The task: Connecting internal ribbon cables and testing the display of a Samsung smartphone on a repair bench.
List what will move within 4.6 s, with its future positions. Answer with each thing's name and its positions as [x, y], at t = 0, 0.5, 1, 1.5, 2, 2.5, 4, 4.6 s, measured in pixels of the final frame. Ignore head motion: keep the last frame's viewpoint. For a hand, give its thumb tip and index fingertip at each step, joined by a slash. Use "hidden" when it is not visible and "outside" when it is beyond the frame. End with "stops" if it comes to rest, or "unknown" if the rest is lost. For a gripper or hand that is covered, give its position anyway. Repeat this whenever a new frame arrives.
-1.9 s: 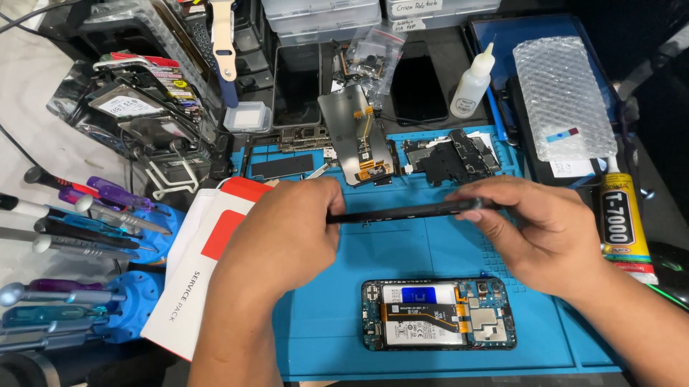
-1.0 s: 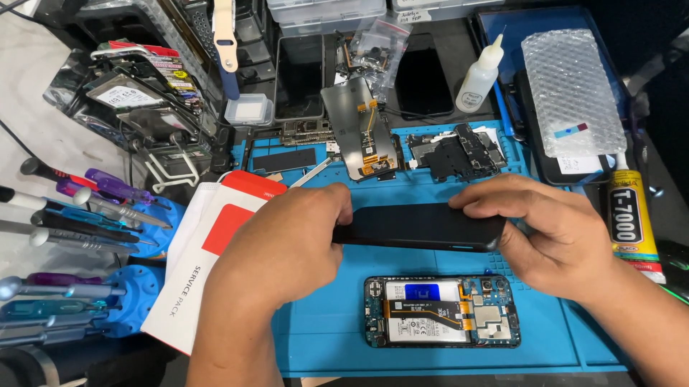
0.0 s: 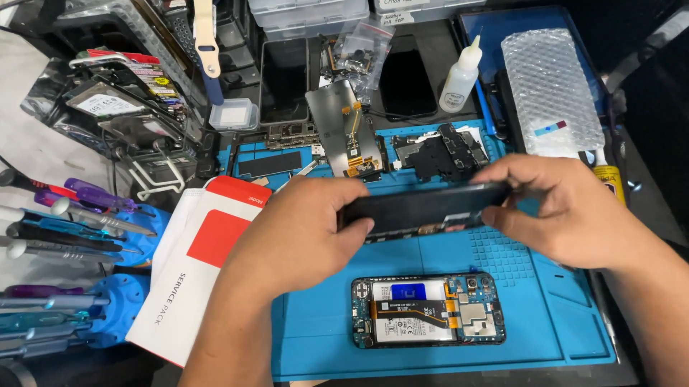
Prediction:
black phone back cover: [422, 211] [448, 232] [442, 230] [438, 221] [439, 226] [439, 218] [434, 229] [438, 242]
small black camera lens cover: hidden [476, 260] [476, 260] [469, 263] [520, 205] hidden [519, 215] [519, 215]
left hand: [365, 223]/[357, 230] [413, 258]/[446, 245] [399, 247]/[414, 250] [394, 243]/[411, 244] [394, 252]/[404, 261] [399, 240]/[411, 238] [407, 263]/[415, 277] [411, 279]/[407, 298]
right hand: [485, 217]/[467, 197] [486, 239]/[481, 230] [505, 235]/[508, 217] [499, 273]/[482, 270] [543, 209]/[531, 199] [485, 258]/[473, 234] [460, 281]/[458, 272] [462, 287]/[467, 287]

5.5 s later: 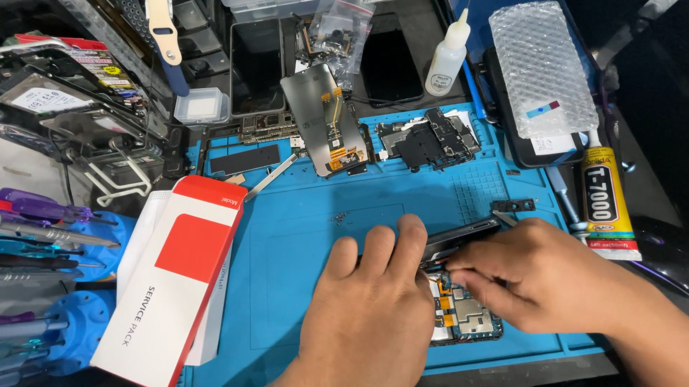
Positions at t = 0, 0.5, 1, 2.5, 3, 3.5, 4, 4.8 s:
left hand: [414, 286]/[404, 302] [414, 285]/[405, 301] [410, 297]/[402, 307] [422, 298]/[410, 296] [425, 299]/[410, 299] stops
right hand: [459, 278]/[451, 275] [448, 288]/[440, 278] [449, 289]/[447, 284] [490, 299]/[475, 279] [456, 278]/[465, 264] [451, 278]/[501, 287] [453, 280]/[498, 285] [453, 277]/[499, 280]

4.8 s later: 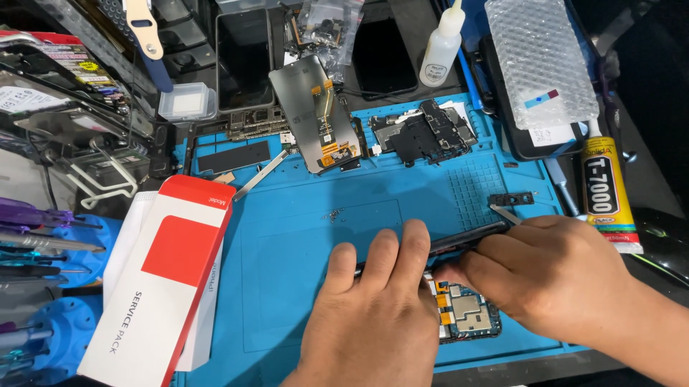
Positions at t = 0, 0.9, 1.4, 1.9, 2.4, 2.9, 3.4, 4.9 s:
black phone back cover: [435, 247] [434, 247] [447, 255] [427, 269] [422, 269] [422, 270] [421, 267] [427, 271]
left hand: [424, 298]/[411, 306] [422, 297]/[406, 303] [423, 305]/[435, 256] [447, 289]/[441, 258] [437, 289]/[433, 222] [437, 288]/[433, 224] [442, 285]/[434, 223] [443, 285]/[426, 221]
right hand: [449, 275]/[497, 277] [454, 277]/[489, 276] [493, 249]/[476, 237] [507, 259]/[475, 235] [500, 256]/[478, 227] [491, 257]/[474, 223] [491, 251]/[480, 215] [454, 301]/[467, 310]

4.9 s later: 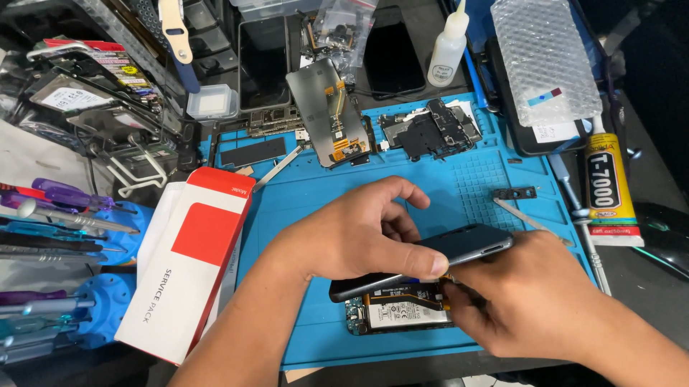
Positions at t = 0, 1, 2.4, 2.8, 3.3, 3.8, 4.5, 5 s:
black phone back cover: [425, 256] [424, 256] [429, 250] [437, 241] [423, 227] [416, 227] [417, 221] [429, 228]
opened Samsung smartphone: [418, 304] [418, 304] [419, 299] [421, 298] [423, 274] [422, 261] [420, 264] [442, 248]
left hand: [437, 265]/[428, 212] [437, 265]/[426, 210] [441, 255]/[430, 256] [433, 249]/[434, 254] [420, 220]/[406, 247] [420, 214]/[405, 229] [409, 216]/[407, 216] [429, 241]/[399, 267]
right hand: [454, 288]/[466, 297] [454, 293]/[461, 289] [475, 341]/[448, 262] [477, 332]/[458, 255] [490, 295]/[476, 237] [487, 263]/[487, 243] [488, 273]/[495, 249] [482, 268]/[508, 234]

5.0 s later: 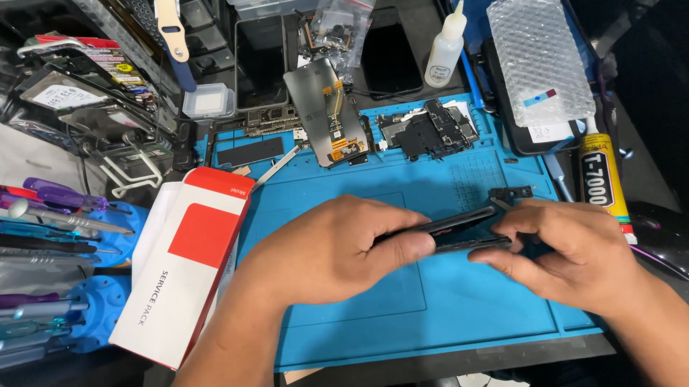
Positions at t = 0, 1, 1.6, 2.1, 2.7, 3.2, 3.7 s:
black phone back cover: [431, 227] [413, 220] [420, 229] hidden hidden hidden hidden
opened Samsung smartphone: [444, 246] [423, 257] [430, 273] [437, 238] [449, 247] [439, 269] [434, 266]
left hand: [431, 239]/[401, 265] [406, 263]/[422, 245] [419, 274]/[424, 229] [429, 248]/[422, 210] [442, 253]/[412, 155] [424, 280]/[404, 191] [412, 248]/[403, 249]
right hand: [481, 266]/[507, 232] [480, 271]/[467, 211] [482, 280]/[464, 200] [487, 356]/[495, 154] [467, 338]/[514, 193] [464, 354]/[500, 218] [506, 325]/[511, 233]

